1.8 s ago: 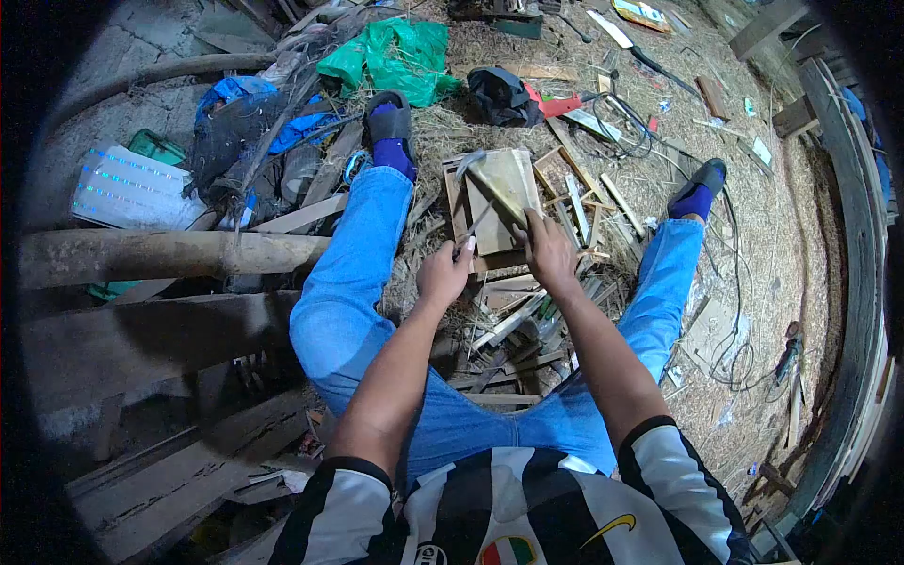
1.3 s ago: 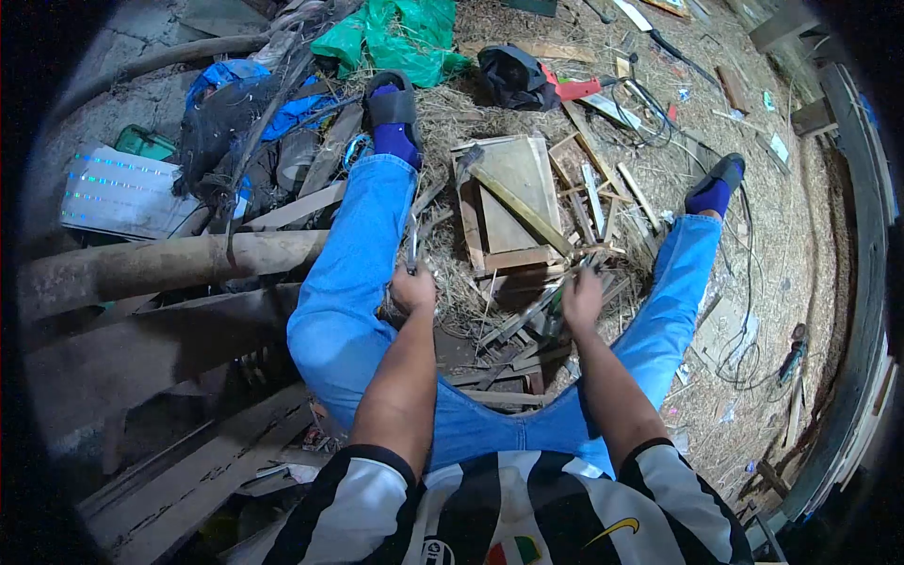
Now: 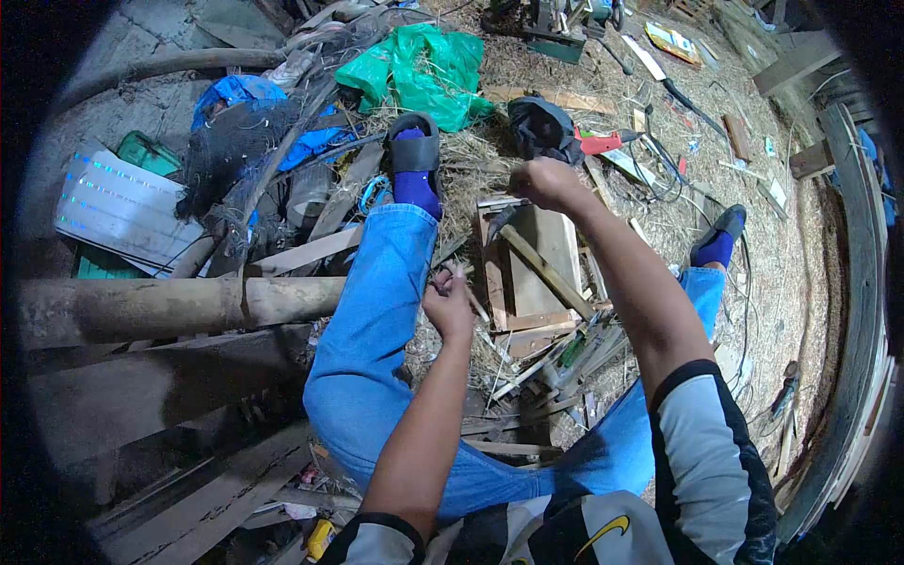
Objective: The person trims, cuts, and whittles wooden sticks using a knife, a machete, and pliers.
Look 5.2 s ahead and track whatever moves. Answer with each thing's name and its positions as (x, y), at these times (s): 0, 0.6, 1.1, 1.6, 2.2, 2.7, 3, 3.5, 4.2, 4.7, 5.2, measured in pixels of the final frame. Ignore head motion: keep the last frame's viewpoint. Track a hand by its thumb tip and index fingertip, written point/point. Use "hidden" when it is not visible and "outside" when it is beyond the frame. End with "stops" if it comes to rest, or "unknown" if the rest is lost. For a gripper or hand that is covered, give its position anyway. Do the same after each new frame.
small knife with dark handle: (448, 260) (470, 272) (525, 296) (543, 292) (542, 287) (548, 286) (549, 285) (551, 286) (553, 287) (557, 291) (570, 301)
thin wooden stick: (476, 304) (520, 304) (551, 325) (545, 307) (541, 301) (543, 302) (541, 300) (543, 300) (542, 299) (557, 305) hidden
left hand: (460, 271)/(450, 274) (501, 272)/(496, 261) (552, 319)/(549, 297) (521, 322)/(513, 321) (528, 316)/(517, 315) (532, 315)/(520, 317) (528, 310)/(516, 307) (530, 312)/(516, 312) (532, 311)/(519, 313) (532, 318)/(514, 316) (548, 328)/(529, 327)
right hand: (528, 183)/(524, 182) (527, 285)/(531, 267) (546, 334)/(547, 310) (541, 306)/(546, 291) (540, 302)/(544, 289) (543, 304)/(547, 290) (541, 302)/(546, 289) (539, 302)/(545, 288) (540, 303)/(544, 290) (557, 321)/(565, 294) (563, 303)/(576, 293)

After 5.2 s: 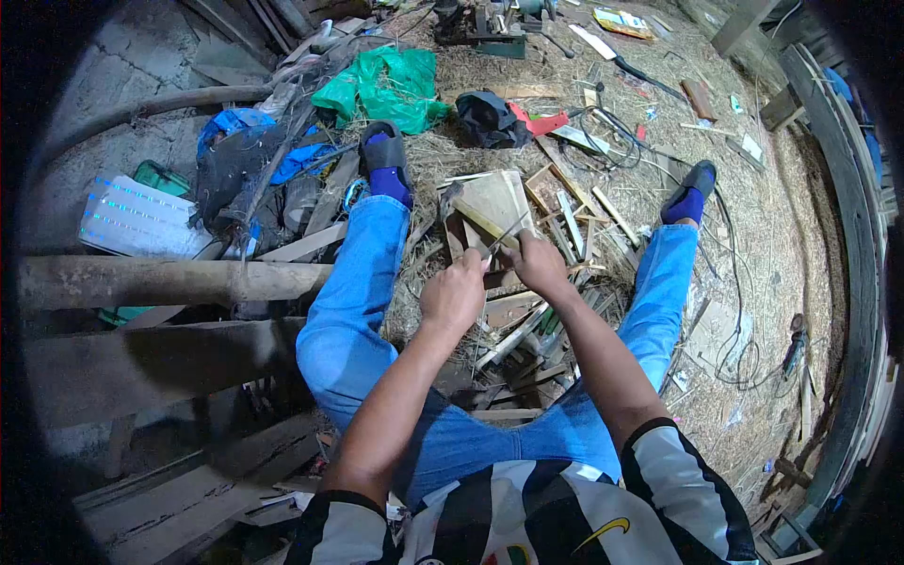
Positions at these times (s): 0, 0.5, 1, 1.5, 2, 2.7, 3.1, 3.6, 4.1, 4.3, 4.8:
small knife with dark handle: (501, 239) (491, 240) (492, 250) (496, 253) (481, 249) (488, 248) stops
claw hammer: (487, 226) (574, 208) (518, 244) (511, 234) (505, 234) (507, 237) (507, 234) (518, 222) (511, 236) stops
right hand: (510, 253)/(523, 244) (569, 262)/(564, 274) (546, 291)/(559, 289) (543, 281)/(557, 279) (538, 285)/(552, 284) (543, 282)/(557, 281) (543, 277)/(559, 276) (548, 271)/(561, 268) (541, 275)/(554, 270) stops

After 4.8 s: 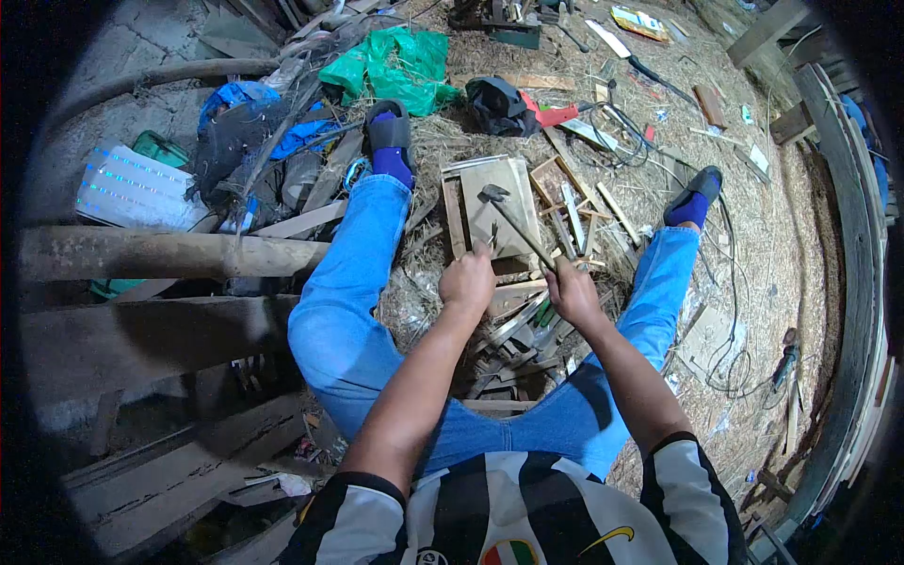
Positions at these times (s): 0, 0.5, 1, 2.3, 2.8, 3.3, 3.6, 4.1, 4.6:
small knife with dark handle: (492, 239) (492, 243) (490, 246) (424, 220) (416, 202) (428, 131) (430, 132) (461, 190) (495, 198)
claw hammer: (521, 229) (528, 245) (570, 264) (547, 282) (547, 282) (547, 282) (547, 282) hidden hidden
thin wooden stick: hidden (504, 261) (523, 269) (489, 291) (528, 245) (462, 161) (465, 158) hidden hidden
short pale wooden stick: hidden hidden hidden hidden hidden (444, 155) (452, 169) (469, 230) (499, 231)
left hand: (482, 259)/(477, 253) (484, 274)/(480, 266) (488, 267)/(469, 268) (428, 239)/(418, 240) (424, 221)/(416, 223) (442, 150)/(437, 154) (448, 147)/(446, 154) (461, 188)/(472, 199) (498, 221)/(481, 216)
right hand: (545, 271)/(557, 269) (547, 281)/(557, 278) (568, 286)/(575, 291) (499, 318)/(500, 318) (542, 253)/(535, 244) (481, 161)/(479, 156) (467, 151)/(477, 152) (491, 215)/(498, 212) (504, 233)/(505, 224)

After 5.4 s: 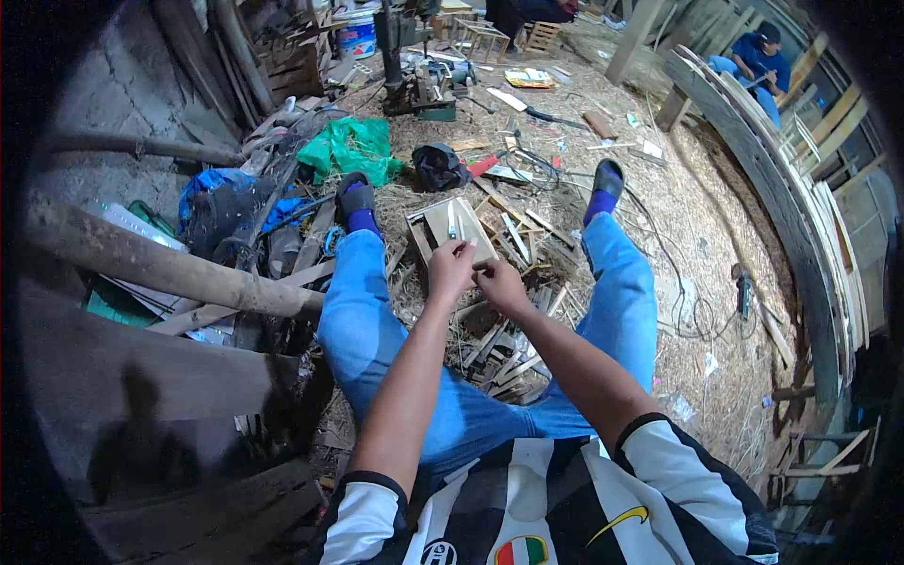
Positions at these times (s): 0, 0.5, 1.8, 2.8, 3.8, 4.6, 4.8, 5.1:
black-handled machete: (555, 119) (555, 119) (555, 119) (555, 119) (559, 120) (552, 108) (546, 106) (537, 107)
short pale wooden stick: (476, 267) (490, 272) (518, 147) (545, 126) hidden hidden hidden hidden
left hand: (473, 242)/(466, 250) (488, 256)/(482, 267) (517, 135)/(509, 139) (544, 120)/(534, 122) (549, 112)/(539, 116) (534, 109)/(532, 101) (533, 109)/(530, 105) (526, 117)/(521, 113)
right hand: (475, 275)/(477, 268) (491, 275)/(492, 269) (515, 145)/(521, 145) (544, 125)/(547, 126) (547, 113)/(545, 110) (543, 106)/(541, 104) (543, 105)/(540, 97) (540, 101)/(538, 110)

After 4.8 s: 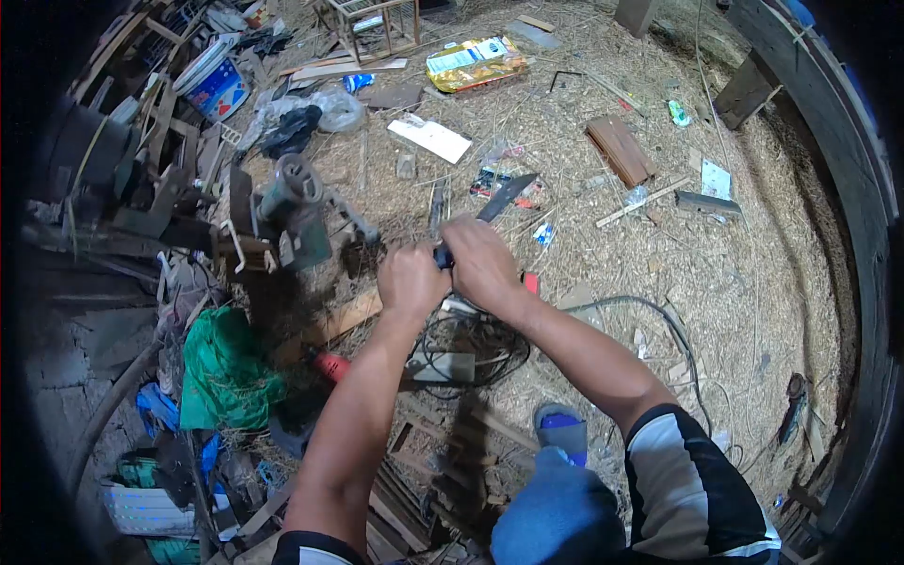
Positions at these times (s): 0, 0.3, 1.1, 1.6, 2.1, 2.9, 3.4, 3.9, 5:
black-handled machete: (479, 220) (443, 267) (357, 366) (300, 479) outside outside outside outside outside
flat pale wooden slat: (455, 468) (455, 468) (455, 468) (455, 468) (455, 468) (455, 468) (459, 461) (462, 460) outside
left hand: (438, 262)/(427, 255) (407, 342)/(393, 336) (350, 450)/(335, 435) (318, 539)/(300, 522) outside (464, 483)/(461, 473) (459, 470)/(443, 466) (465, 457)/(455, 449) outside
right hand: (458, 254)/(446, 230) (429, 297)/(441, 291) (328, 412)/(334, 408) (270, 537)/(278, 519) outside outside outside outside outside

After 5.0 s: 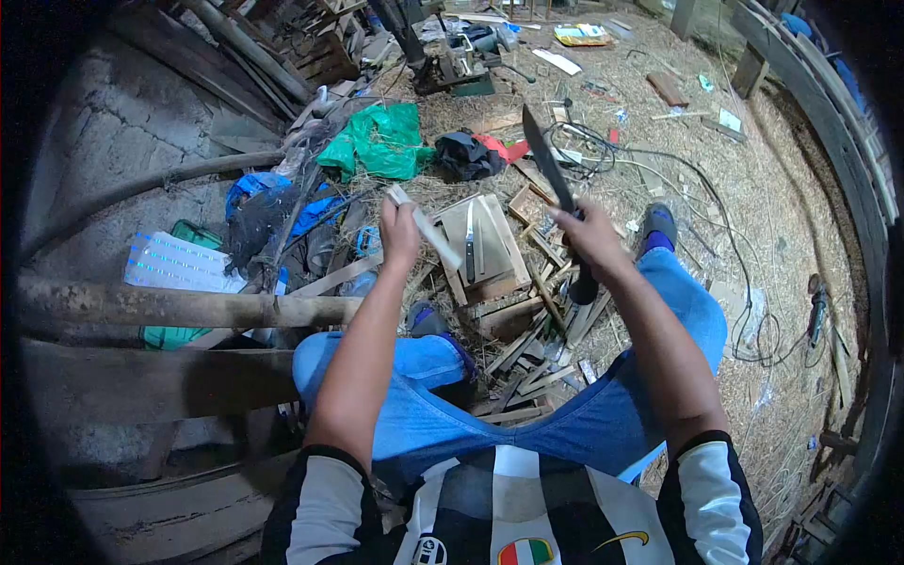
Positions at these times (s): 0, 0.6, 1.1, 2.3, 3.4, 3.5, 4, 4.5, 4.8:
black-handled machete: (562, 198) (556, 205) (545, 194) (550, 188) (573, 247) (590, 243) (610, 260) (574, 217) (566, 252)
flat pale wooden slat: (425, 227) (472, 230) (472, 220) (451, 203) (433, 224) (446, 223) (519, 235) (478, 209) (486, 238)
left hand: (407, 196)/(413, 199) (491, 263)/(490, 263) (480, 240)/(473, 237) (460, 204)/(450, 210) (434, 191)/(432, 194) (446, 192)/(445, 193) (508, 201)/(516, 214) (457, 181)/(469, 189) (459, 204)/(470, 208)
right hand: (554, 212)/(561, 215) (547, 220)/(552, 220) (535, 215)/(541, 217) (541, 208)/(548, 207) (565, 253)/(578, 250) (582, 260)/(593, 258) (596, 273)/(610, 275) (561, 237)/(569, 236) (555, 266)/(564, 270)

